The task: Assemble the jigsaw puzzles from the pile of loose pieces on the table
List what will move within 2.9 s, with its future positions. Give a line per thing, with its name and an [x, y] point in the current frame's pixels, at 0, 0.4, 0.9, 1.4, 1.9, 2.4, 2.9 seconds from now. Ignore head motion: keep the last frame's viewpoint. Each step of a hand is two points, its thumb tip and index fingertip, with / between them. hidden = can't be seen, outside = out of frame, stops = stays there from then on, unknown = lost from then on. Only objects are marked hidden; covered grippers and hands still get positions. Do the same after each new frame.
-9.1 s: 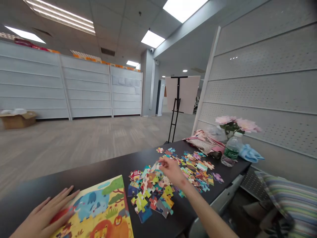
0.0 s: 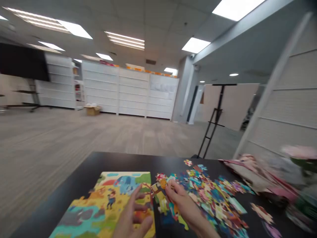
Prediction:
yellow and olive puzzle piece: [158, 192] [103, 199] [110, 177] [120, 176] [86, 184] [86, 190] [89, 186]
orange and blue puzzle piece: [170, 183] [117, 204] [122, 183] [129, 183] [131, 186] [130, 187] [130, 189]
left hand: [150, 210]/[141, 189] [110, 202]/[102, 188] [114, 182]/[114, 168] [121, 184]/[126, 171] [87, 182]/[92, 178] [86, 187]/[97, 179] [84, 196]/[91, 183]
right hand: [166, 185]/[170, 194] [132, 176]/[118, 188] [127, 175]/[123, 179] [122, 186]/[126, 185] [129, 184]/[129, 187] unknown

